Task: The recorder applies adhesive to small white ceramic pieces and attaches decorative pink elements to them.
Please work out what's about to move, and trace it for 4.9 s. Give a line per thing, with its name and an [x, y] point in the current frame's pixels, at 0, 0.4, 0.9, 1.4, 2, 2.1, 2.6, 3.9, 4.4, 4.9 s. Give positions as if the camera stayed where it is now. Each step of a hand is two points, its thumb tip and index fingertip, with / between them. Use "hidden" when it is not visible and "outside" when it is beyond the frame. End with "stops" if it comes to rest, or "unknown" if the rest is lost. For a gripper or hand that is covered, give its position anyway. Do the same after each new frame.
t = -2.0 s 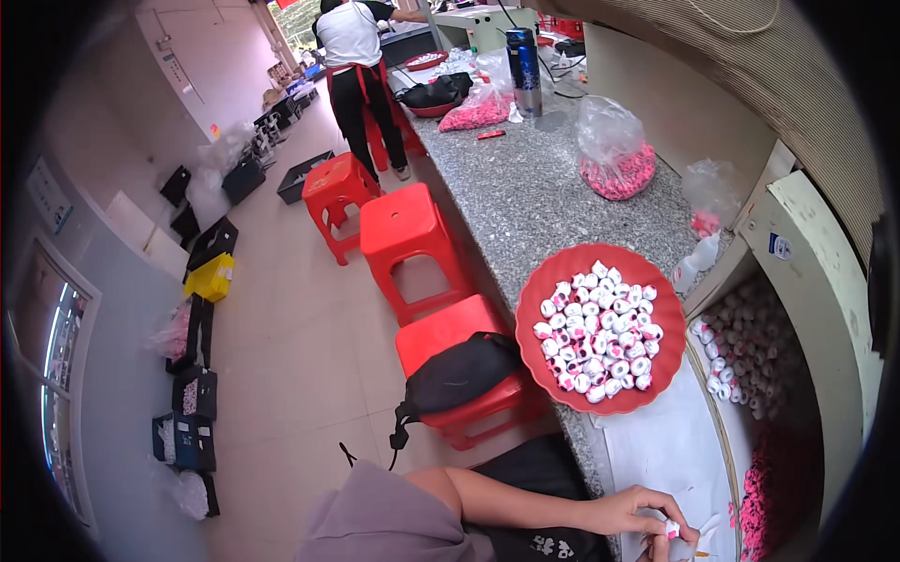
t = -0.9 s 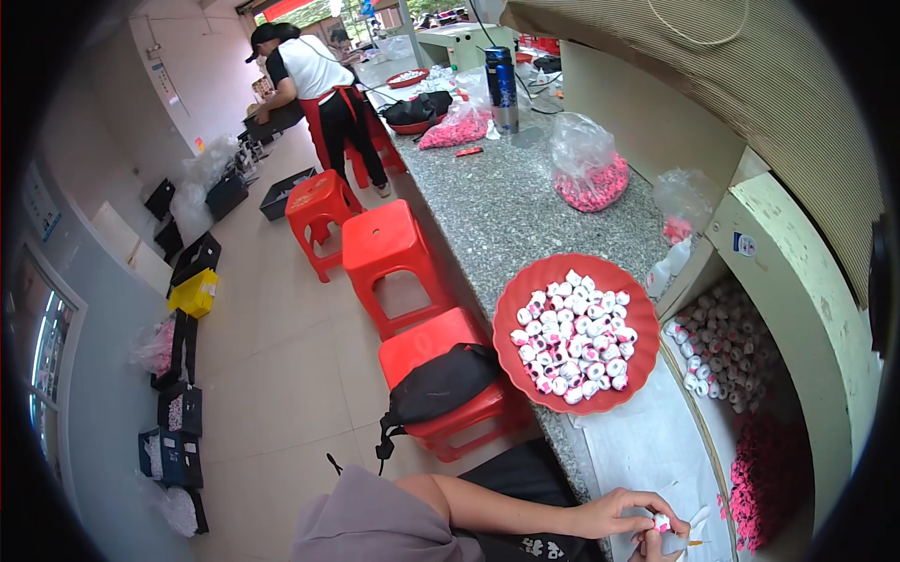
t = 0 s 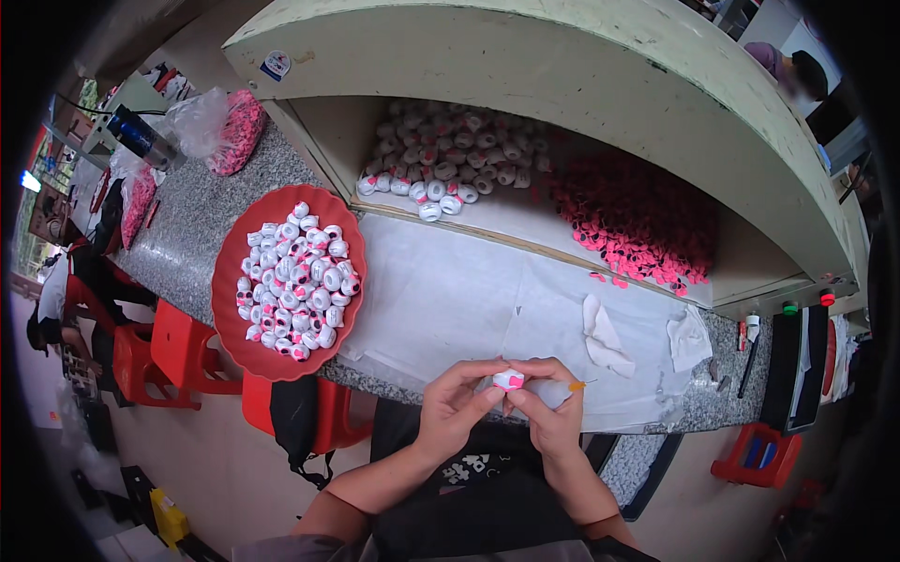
translucent glue bottle with orange nozzle: [551, 393] [548, 395] [553, 392] [598, 491] [552, 397] [568, 391] [607, 402] [626, 385] [565, 450] [558, 453]
small white ceramic piece with pink decoration: [509, 379] [505, 380] [510, 375] [534, 499] [346, 282] hidden hidden hidden hidden hidden
left hand: [496, 395]/[500, 367] [492, 393]/[498, 367] [497, 389]/[502, 364] [514, 508]/[534, 490] [340, 302]/[334, 273] [296, 263]/[287, 229] [550, 137]/[549, 121] [487, 385]/[492, 360] [492, 392]/[494, 354] [492, 395]/[493, 357]
right hand: [513, 391]/[514, 366] [507, 392]/[512, 369] [507, 390]/[515, 363] [518, 510]/[530, 483] [508, 405]/[523, 347] [524, 397]/[535, 350] [569, 402]/[578, 372] [628, 403]/[639, 360] [528, 466]/[581, 443] [519, 466]/[570, 447]

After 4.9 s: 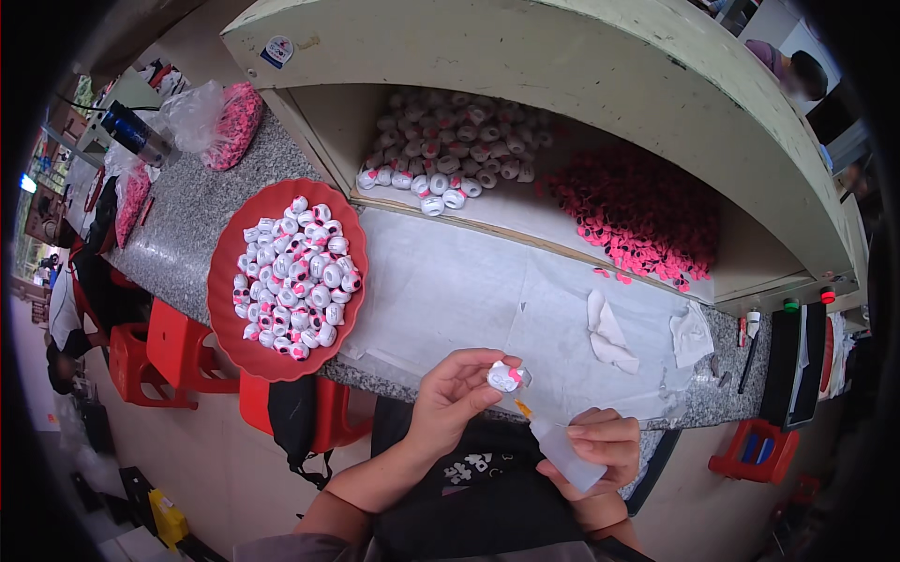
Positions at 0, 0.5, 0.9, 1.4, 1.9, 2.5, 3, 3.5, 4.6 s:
translucent glue bottle with orange nozzle: [567, 452] [567, 453] [572, 452] [563, 452] [579, 441] [583, 220] [613, 347] [578, 392] [571, 397]
small white ceramic piece with pink decoration: [505, 377] [506, 377] [507, 377] [508, 380] [503, 374] [468, 349] [495, 354] [522, 378] [532, 398]
small pink and black decorative element: hidden hidden hidden hidden hidden hidden [560, 338] [526, 391] [538, 402]
left hand: [499, 395]/[500, 356] [499, 395]/[499, 356] [503, 396]/[500, 356] [507, 401]/[510, 368] [502, 396]/[504, 363] [470, 370]/[461, 333] [491, 375]/[487, 338] [513, 391]/[521, 363] [518, 409]/[525, 390]
right hand: [527, 466]/[580, 447] [525, 464]/[577, 448] [530, 467]/[583, 449] [524, 465]/[573, 447] [546, 448]/[594, 428] [579, 229]/[595, 220] [573, 342]/[577, 336] [540, 395]/[545, 389] [530, 414]/[538, 387]

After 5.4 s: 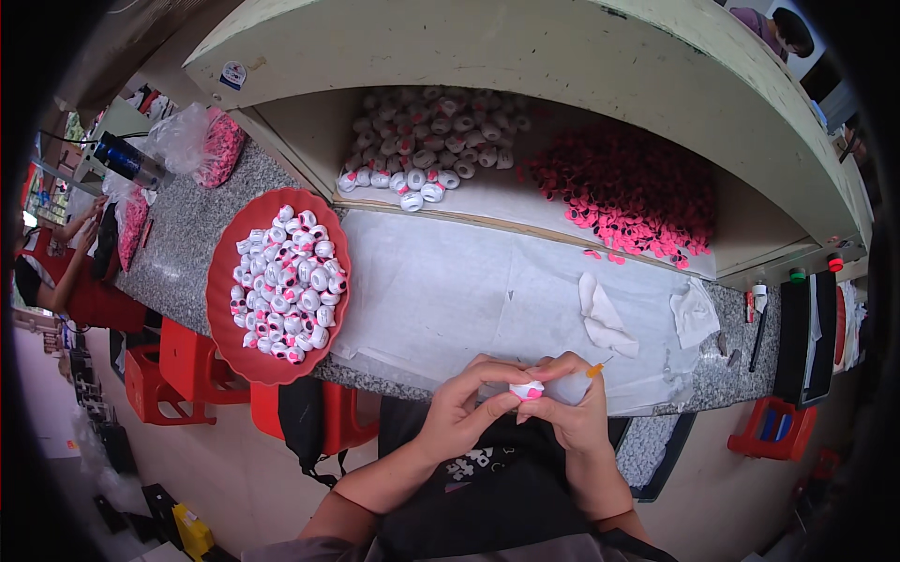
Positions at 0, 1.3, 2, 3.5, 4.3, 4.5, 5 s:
translucent glue bottle with orange nozzle: [568, 386] [556, 386] [563, 398] [627, 371] [603, 370] [644, 386] [581, 438]
small white ceramic piece with pink decoration: [526, 389] [512, 377] [518, 398] hidden hidden hidden hidden
small pink and black decorative element: [533, 393] [518, 381] [524, 403] hidden hidden hidden hidden
left hand: [512, 400]/[520, 378] [500, 392]/[505, 367] [503, 412]/[510, 388] [557, 158]/[554, 140] [517, 377]/[524, 347] [514, 379]/[515, 343] [510, 382]/[511, 342]
right hand: [523, 404]/[532, 377] [513, 396]/[517, 368] [512, 410]/[520, 385] [616, 382]/[627, 351] [600, 383]/[604, 346] [631, 399]/[660, 374] [539, 454]/[595, 433]

